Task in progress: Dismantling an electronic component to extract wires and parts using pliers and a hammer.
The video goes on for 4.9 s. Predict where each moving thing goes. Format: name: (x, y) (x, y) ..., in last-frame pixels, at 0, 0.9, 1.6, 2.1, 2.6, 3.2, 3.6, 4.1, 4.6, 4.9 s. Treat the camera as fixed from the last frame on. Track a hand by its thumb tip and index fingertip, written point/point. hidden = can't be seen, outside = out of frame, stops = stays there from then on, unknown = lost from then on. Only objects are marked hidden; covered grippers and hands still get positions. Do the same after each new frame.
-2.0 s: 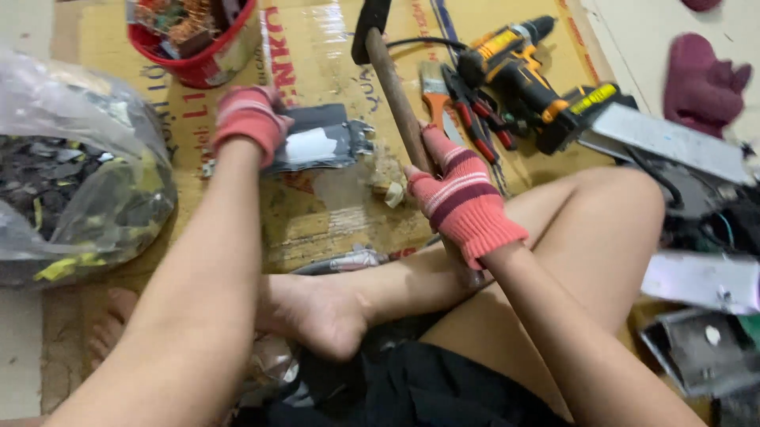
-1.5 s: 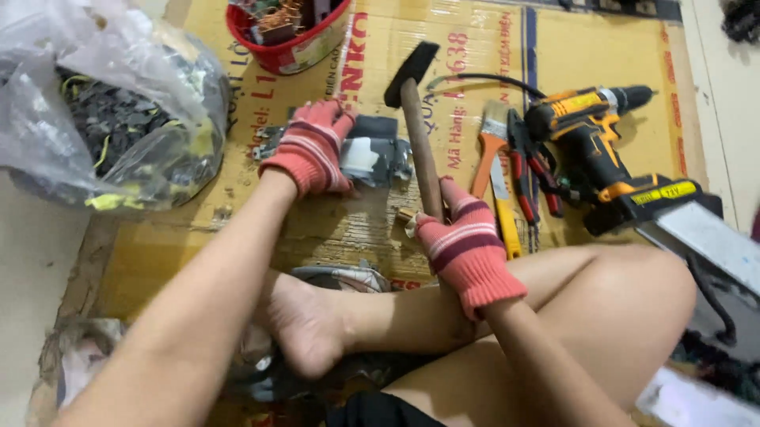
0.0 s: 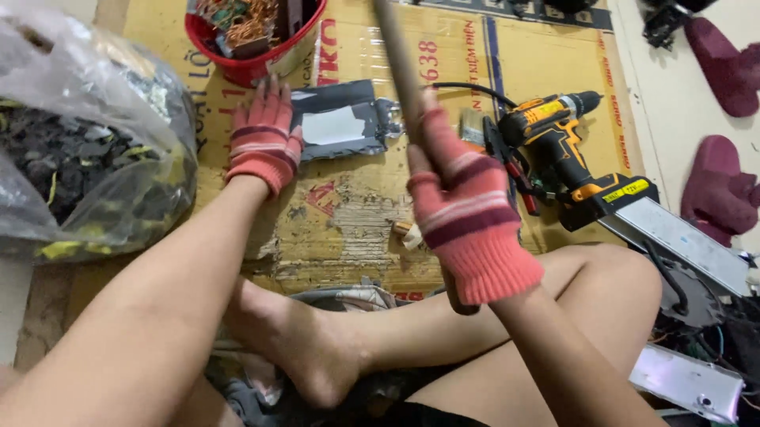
wooden-handled hammer: (411, 101) (388, 190) (444, 208) (442, 252) stops
dark grey metal casing with white patch: (330, 122) (320, 120) (345, 124) (376, 98) (392, 45) (201, 63) (189, 91) (172, 107) (309, 155) (333, 157)
silver power supply box with black cables: (683, 247) (683, 247) (683, 247) (681, 251) (711, 275) outside (601, 79) (305, 175) (328, 174) (343, 174)
orange and black cordless drill: (563, 154) (563, 154) (563, 154) (563, 154) (563, 154) (563, 154) (563, 154) (563, 154) (563, 154) (524, 146)
left hand: (294, 129)/(281, 84) (297, 128)/(285, 87) (335, 102)/(315, 49) (416, 46)/outside (375, 14)/outside (175, 59)/(146, 27) (166, 82)/(139, 63) (140, 111)/(117, 102) (286, 151)/(269, 152) (321, 171)/(282, 167)
right hand: (410, 174)/(405, 128) (394, 208)/(394, 170) (476, 248)/(483, 207) (662, 247)/(674, 219) (636, 245)/(664, 221) (722, 137)/outside (506, 133)/(497, 99) (306, 206)/(300, 206) (508, 182)/(525, 158) (510, 170)/(522, 137)

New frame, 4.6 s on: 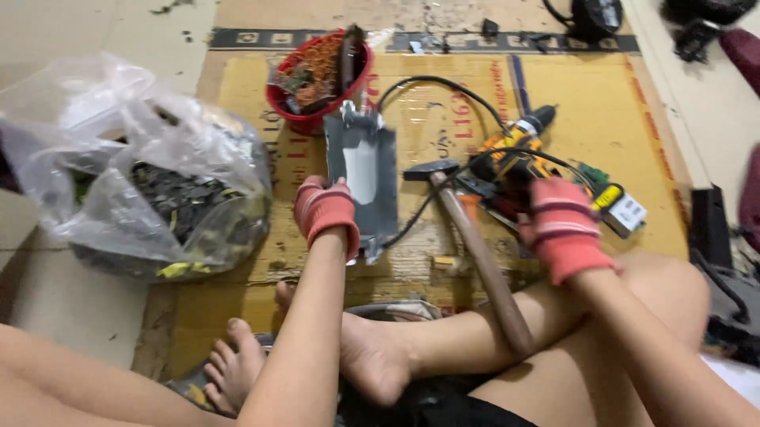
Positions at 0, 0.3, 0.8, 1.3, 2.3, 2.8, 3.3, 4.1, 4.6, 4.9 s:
wooden-handled hammer: (475, 251) (475, 251) (475, 251) (471, 235) (563, 263) (592, 323) outside (436, 190) (423, 236) (428, 229)
dark grey metal casing with white patch: (361, 180) (380, 181) (378, 173) (367, 158) (384, 152) (384, 152) (384, 152) (384, 152) (384, 152) (397, 152)
orange and black cordless drill: (540, 164) (553, 164) (616, 153) stops
left hand: (341, 179)/(326, 181) (369, 195)/(336, 194) (359, 180)/(335, 183) (346, 159)/(333, 147) (384, 193)/(324, 208) (417, 229)/(390, 202) (562, 271)/(562, 250) (280, 164)/(282, 168) (292, 173)/(297, 176) (326, 138)/(314, 146)
right hand: (542, 194)/(557, 171) (544, 185)/(553, 153) (577, 186)/(596, 160) (473, 239)/(491, 238) (554, 257)/(551, 260) (596, 329)/(568, 324) (727, 239)/(737, 221) (434, 211)/(439, 166) (407, 252)/(428, 234) (418, 245)/(428, 236)

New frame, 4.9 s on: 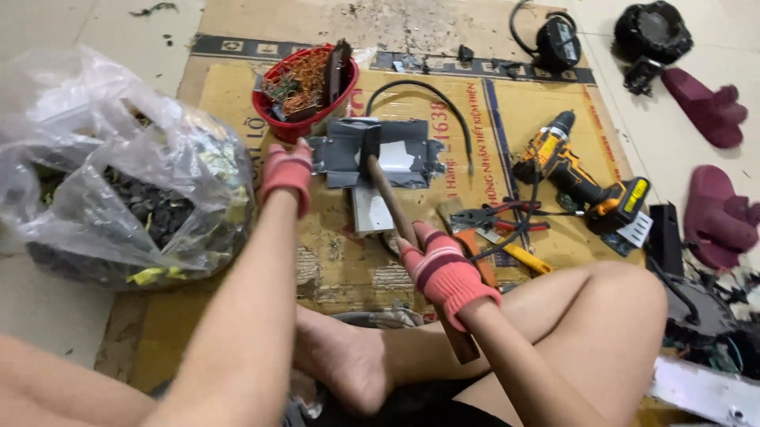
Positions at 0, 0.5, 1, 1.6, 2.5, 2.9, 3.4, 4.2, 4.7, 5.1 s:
wooden-handled hammer: (406, 228) (404, 223) (396, 146) (405, 158) (441, 163) (440, 175) (473, 188) (466, 256) (441, 223) (441, 161)
dark grey metal casing with white patch: (375, 154) (372, 141) (355, 149) (362, 152) (375, 166) (379, 165) (382, 168) (384, 180) (335, 183) (331, 183)
left hand: (301, 139)/(288, 146) (297, 127)/(303, 156) (289, 150)/(296, 166) (289, 154)/(295, 171) (299, 156)/(300, 172) (313, 151)/(311, 169) (301, 149)/(302, 166) (300, 158)/(300, 175) (251, 182)/(248, 206) (256, 181)/(249, 210)
right hand: (397, 243)/(405, 235) (400, 245)/(405, 239) (396, 192)/(405, 144) (405, 223)/(408, 182) (433, 235)/(444, 188) (439, 241)/(448, 188) (466, 261)/(476, 207) (467, 284)/(471, 243) (433, 265)/(435, 256) (432, 202)/(449, 170)

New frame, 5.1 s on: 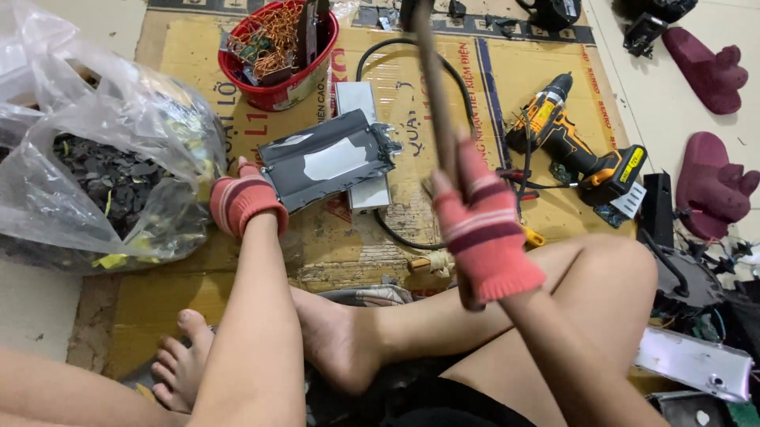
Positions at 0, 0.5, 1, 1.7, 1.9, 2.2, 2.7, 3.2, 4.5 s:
wooden-handled hammer: (444, 136) (395, 155) (432, 147) (417, 218) (434, 186) (432, 212) (419, 182) (433, 164) (500, 229)
dark grey metal casing with white patch: (324, 160) (316, 159) (307, 170) (310, 169) (308, 172) (305, 174) (313, 168) (309, 175) (365, 139)
left hand: (243, 158)/(238, 188) (230, 170)/(227, 190) (222, 177)/(220, 194) (221, 177)/(215, 196) (222, 177)/(215, 196) (222, 176)/(215, 194) (220, 178)/(216, 196) (216, 180)/(211, 199) (348, 134)/(324, 137)
right hand: (435, 182)/(452, 146) (397, 201)/(404, 158) (434, 197)/(437, 145) (417, 244)/(424, 210) (439, 234)/(440, 187) (434, 241)/(440, 201) (421, 222)/(424, 178) (430, 201)/(437, 172) (484, 236)/(485, 224)

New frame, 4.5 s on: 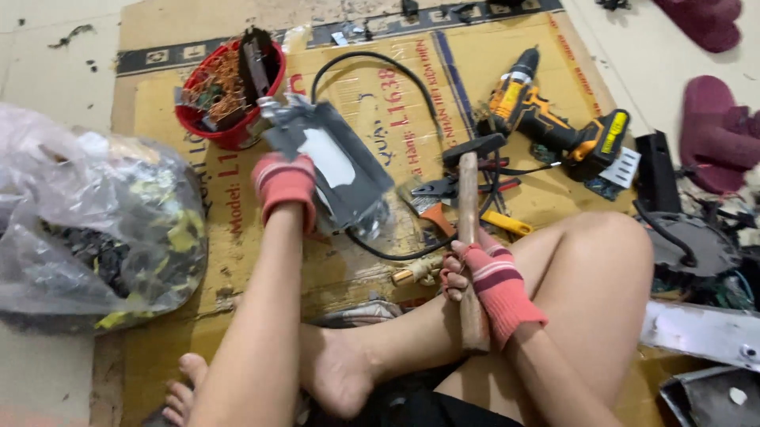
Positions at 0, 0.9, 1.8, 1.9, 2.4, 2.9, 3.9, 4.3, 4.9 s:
wooden-handled hammer: (469, 231) (455, 237) (316, 223) (291, 205) (323, 272) (338, 242) (458, 238) (432, 246) (432, 246)
dark grey metal casing with white patch: (329, 164) (313, 166) (277, 228) (275, 228) (276, 226) (279, 220) (255, 206) (257, 223) (283, 218)
silver power supply box with black cables: (314, 174) (314, 174) (314, 174) (314, 174) (314, 174) (314, 174) (314, 174) (319, 163) (410, 94)
left hand: (310, 163)/(290, 169) (293, 142)/(271, 159) (225, 190)/(234, 221) (225, 188)/(233, 220) (228, 190)/(232, 215) (227, 186)/(226, 211) (210, 194)/(203, 222) (222, 213)/(210, 237) (252, 212)/(247, 237)
right hand: (451, 242)/(456, 227) (444, 249)/(441, 239) (388, 236)/(363, 189) (381, 234)/(362, 185) (378, 261)/(367, 244) (389, 253)/(370, 208) (464, 246)/(470, 209) (324, 201)/(352, 160) (418, 102)/(452, 84)

